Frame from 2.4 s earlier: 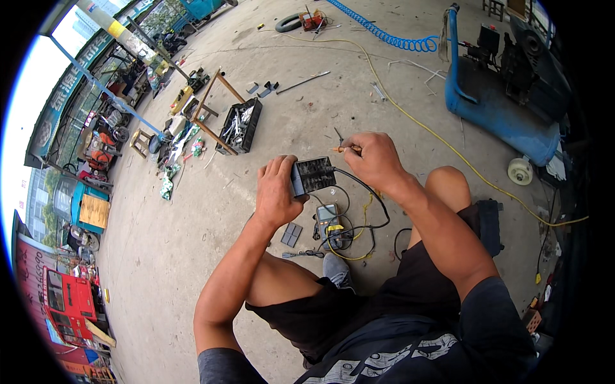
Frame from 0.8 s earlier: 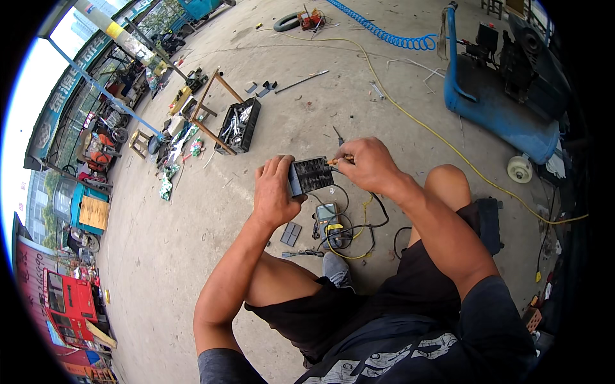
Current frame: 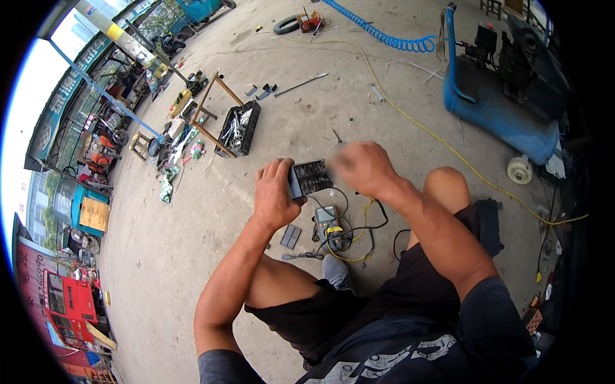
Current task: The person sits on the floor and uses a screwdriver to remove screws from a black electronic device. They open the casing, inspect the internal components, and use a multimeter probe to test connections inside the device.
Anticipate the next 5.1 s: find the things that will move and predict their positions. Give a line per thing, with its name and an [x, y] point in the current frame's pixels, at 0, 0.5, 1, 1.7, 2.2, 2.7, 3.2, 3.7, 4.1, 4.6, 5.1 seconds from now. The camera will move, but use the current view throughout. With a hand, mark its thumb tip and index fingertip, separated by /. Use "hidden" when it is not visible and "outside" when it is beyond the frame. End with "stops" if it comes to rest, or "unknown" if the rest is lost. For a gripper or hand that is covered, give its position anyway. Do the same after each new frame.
small orange-handled brush: [338, 161] [342, 158] [347, 152] [337, 170] [323, 171] [322, 172] [327, 160] [324, 168] [327, 157] [324, 166] [328, 164]
right hand: [341, 163]/[340, 161] [341, 159]/[345, 158] [346, 154]/[345, 151] [341, 171]/[337, 165] [325, 173]/[322, 168] [323, 174]/[320, 168] [327, 162]/[325, 157] [326, 169]/[324, 163] [327, 160]/[326, 159] [325, 166]/[324, 161] [330, 165]/[329, 161]

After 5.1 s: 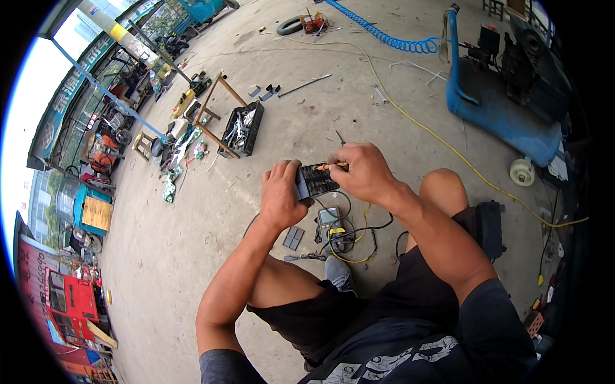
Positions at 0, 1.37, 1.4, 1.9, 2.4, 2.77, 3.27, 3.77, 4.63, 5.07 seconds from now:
black battery charger with cables: [315, 180] [313, 182] [313, 182] [315, 181] [316, 182] [315, 182] [314, 182] [314, 182] [325, 195] [320, 191]
small orange-handled brush: [331, 166] [324, 173] [325, 172] [329, 164] [329, 161] [339, 155] [345, 157] [347, 152] [337, 161] [351, 151]
left hand: [308, 201]/[299, 164] [307, 201]/[299, 165] [307, 201]/[299, 165] [308, 201]/[301, 164] [309, 202]/[301, 165] [308, 202]/[301, 165] [307, 202]/[300, 165] [307, 202]/[299, 165] [315, 213]/[321, 167] [310, 209]/[313, 160]
right hand: [332, 167]/[331, 163] [327, 174]/[325, 169] [327, 174]/[326, 169] [330, 166]/[329, 162] [330, 162]/[330, 158] [340, 157]/[341, 155] [346, 158]/[348, 160] [345, 155]/[347, 154] [341, 162]/[339, 158] [352, 151]/[350, 147]

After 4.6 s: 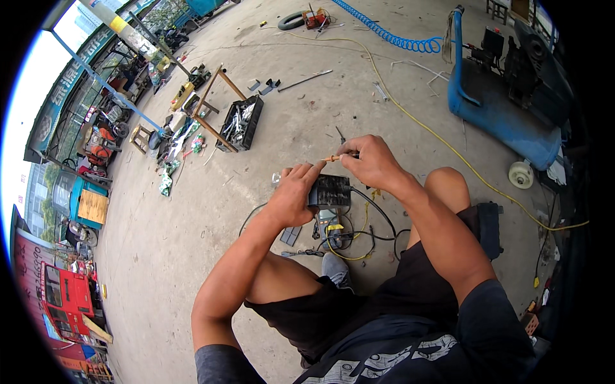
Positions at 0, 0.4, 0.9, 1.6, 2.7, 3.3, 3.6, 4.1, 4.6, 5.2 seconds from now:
black battery charger with cables: [326, 191] [321, 187] [342, 181] [366, 176] [350, 167] stops
small orange-handled brush: [339, 156] [353, 147] [365, 146] [405, 146] [372, 172] stops
left hand: [315, 209]/[322, 162] [310, 205]/[314, 155] [330, 195]/[343, 148] [353, 186]/[367, 141] [345, 182]/[344, 149] [346, 179]/[345, 149] [348, 184]/[347, 151] stops
right hand: [343, 158]/[341, 154] [354, 147]/[352, 143] [367, 146]/[363, 143] [405, 148]/[404, 145] [376, 174]/[376, 169] [374, 171]/[375, 165] [372, 174]/[372, 168] [373, 170]/[375, 164] stops

